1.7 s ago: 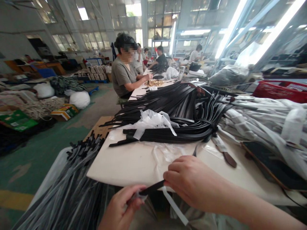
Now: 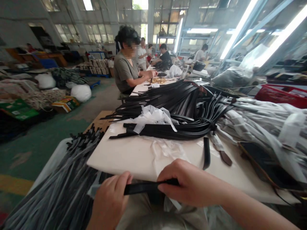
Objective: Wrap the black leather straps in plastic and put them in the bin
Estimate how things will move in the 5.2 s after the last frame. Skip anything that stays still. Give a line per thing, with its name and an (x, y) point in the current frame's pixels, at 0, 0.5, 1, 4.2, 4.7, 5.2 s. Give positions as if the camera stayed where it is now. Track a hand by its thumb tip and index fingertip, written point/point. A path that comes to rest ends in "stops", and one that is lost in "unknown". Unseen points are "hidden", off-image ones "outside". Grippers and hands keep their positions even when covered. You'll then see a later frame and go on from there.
translucent plastic sleeve: (94, 188) (135, 209) (155, 196) hidden hidden hidden
black leather strap: (151, 188) (160, 194) (172, 192) hidden hidden hidden
left hand: (130, 181)/(129, 176) (139, 215)/(146, 179) (158, 202)/(154, 201) unknown
right hand: (166, 193)/(175, 200) (175, 191)/(180, 201) (191, 188)/(197, 199) (154, 138)/(149, 128) (149, 155)/(144, 143) (169, 167)/(175, 173)

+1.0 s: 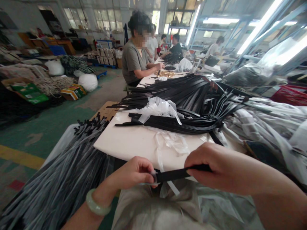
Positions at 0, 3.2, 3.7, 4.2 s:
right hand: (191, 173)/(197, 183) (158, 128)/(154, 118) (152, 142)/(148, 131) (172, 154)/(176, 161)

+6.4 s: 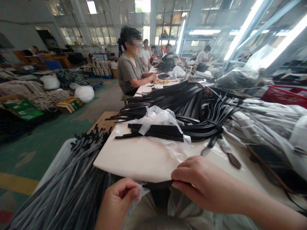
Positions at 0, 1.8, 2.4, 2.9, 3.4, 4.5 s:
translucent plastic sleeve: (141, 193) (118, 191) (103, 211) (76, 186) (60, 172) hidden
black leather strap: (185, 179) (159, 189) (139, 194) (90, 170) (59, 154) hidden
left hand: (140, 186)/(140, 193) (156, 207)/(151, 168) (126, 195)/(129, 167) unknown
right hand: (176, 185)/(183, 193) (164, 198)/(165, 196) (158, 188)/(163, 198) (159, 172)/(164, 180) (187, 168)/(188, 177) (182, 152)/(178, 153)

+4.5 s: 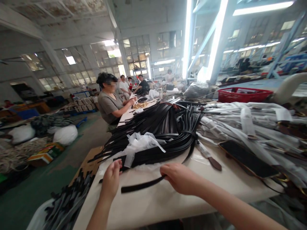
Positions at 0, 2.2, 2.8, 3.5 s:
black leather strap: (180, 165) (188, 196) (204, 192) (200, 206)
left hand: (118, 160)/(122, 161) outside outside outside
right hand: (167, 176)/(164, 178) outside (188, 211)/(194, 223) (189, 217)/(192, 221)

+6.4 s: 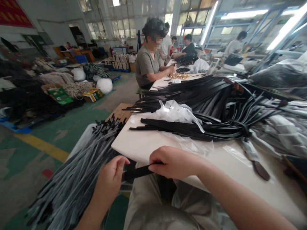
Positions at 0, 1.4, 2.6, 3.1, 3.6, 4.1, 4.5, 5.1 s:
black leather strap: (137, 172) (94, 139) hidden hidden hidden hidden hidden hidden
translucent plastic sleeve: (122, 182) (94, 139) hidden hidden hidden hidden hidden hidden
translucent plastic sleeve: hidden hidden hidden hidden (127, 163) (136, 164) (147, 172) (174, 178)
black leather strap: hidden hidden hidden hidden hidden (209, 144) (229, 163) (248, 164)
left hand: (127, 157)/(131, 164) (96, 123)/(93, 125) (183, 159)/(184, 143) unknown
right hand: (148, 171)/(151, 177) (199, 174)/(196, 175) unknown

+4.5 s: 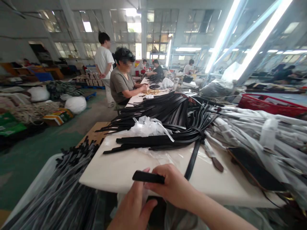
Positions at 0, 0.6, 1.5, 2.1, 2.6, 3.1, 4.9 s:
translucent plastic sleeve: (120, 204) (148, 202) (150, 203) (152, 199) (144, 200) (136, 200) hidden
black leather strap: (189, 170) (199, 168) (189, 183) (185, 176) (169, 190) (154, 196) hidden
left hand: (151, 197)/(146, 173) (154, 187)/(148, 197) (147, 199)/(150, 207) (146, 201)/(149, 207) unknown
right hand: (147, 187)/(155, 191) (169, 186)/(168, 184) (178, 189)/(188, 197) (162, 209)/(166, 200) (161, 200)/(169, 189) (159, 197)/(166, 194) (170, 165)/(170, 167)

